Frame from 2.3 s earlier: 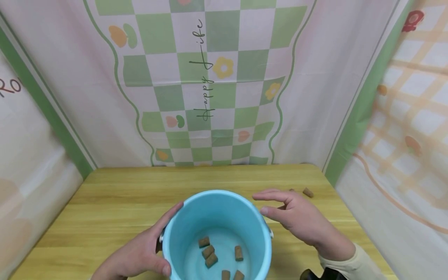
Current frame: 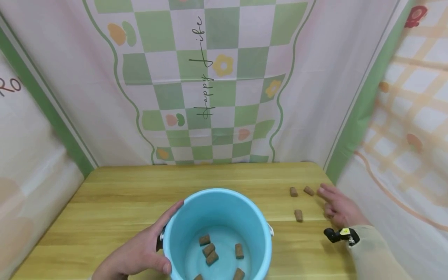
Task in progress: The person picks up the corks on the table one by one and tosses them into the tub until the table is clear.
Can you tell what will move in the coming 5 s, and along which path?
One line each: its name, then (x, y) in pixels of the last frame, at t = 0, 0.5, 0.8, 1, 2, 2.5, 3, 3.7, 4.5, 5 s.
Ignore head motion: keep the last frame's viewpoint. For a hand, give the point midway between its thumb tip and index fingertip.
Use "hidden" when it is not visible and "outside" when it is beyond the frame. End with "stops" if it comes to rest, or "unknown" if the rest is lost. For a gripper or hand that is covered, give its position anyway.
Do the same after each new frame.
right hand: (330, 186) (326, 185) (322, 185) (318, 186) (318, 192) (319, 190) (319, 189) (320, 188) stops

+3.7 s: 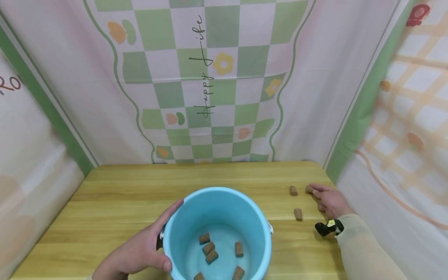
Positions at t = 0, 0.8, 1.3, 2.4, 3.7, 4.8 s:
brown cork: (309, 189) (312, 188) (312, 188) (313, 186) (258, 190) (241, 207)
right hand: (320, 187) (322, 187) (322, 187) (323, 185) (271, 187) (255, 205)

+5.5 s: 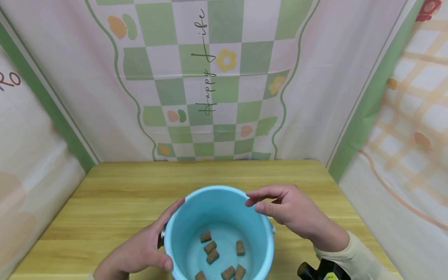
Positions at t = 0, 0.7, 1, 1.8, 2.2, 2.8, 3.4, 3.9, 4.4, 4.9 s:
right hand: (260, 202) (272, 187) (287, 172) (312, 177) (315, 185) (307, 186) (304, 188) stops

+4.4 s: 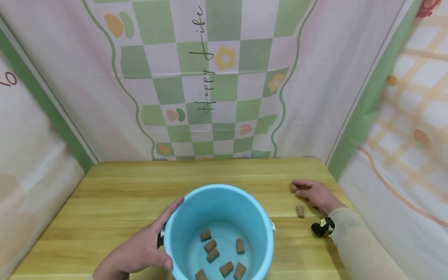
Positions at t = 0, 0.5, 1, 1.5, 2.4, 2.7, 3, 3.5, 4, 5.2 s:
brown cork: (293, 187) (294, 188) (295, 187) (298, 185) (301, 182) (305, 182) (308, 180) (304, 167) (287, 161) (256, 190)
right hand: (302, 187) (302, 187) (303, 186) (307, 183) (312, 181) (315, 180) (321, 178) (318, 165) (300, 159) (265, 188)

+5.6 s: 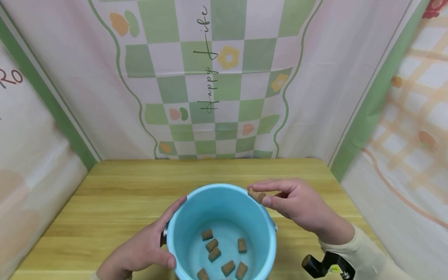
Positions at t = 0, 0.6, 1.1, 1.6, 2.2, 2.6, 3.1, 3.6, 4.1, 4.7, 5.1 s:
brown cork: (256, 195) (217, 232) stops
right hand: (265, 194) (262, 201) (265, 199) (274, 191) (295, 176) (305, 176) (317, 178) (320, 189) (320, 196) (314, 204) (311, 206)

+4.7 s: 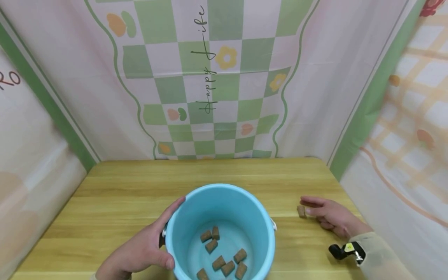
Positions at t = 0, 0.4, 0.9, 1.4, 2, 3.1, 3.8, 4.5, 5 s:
brown cork: (302, 211) (302, 210) (301, 210) (301, 209) (302, 207) (305, 203) (312, 194) (306, 180) (295, 179)
right hand: (313, 204) (310, 205) (308, 207) (308, 207) (310, 204) (315, 199) (325, 193) (319, 179) (309, 176)

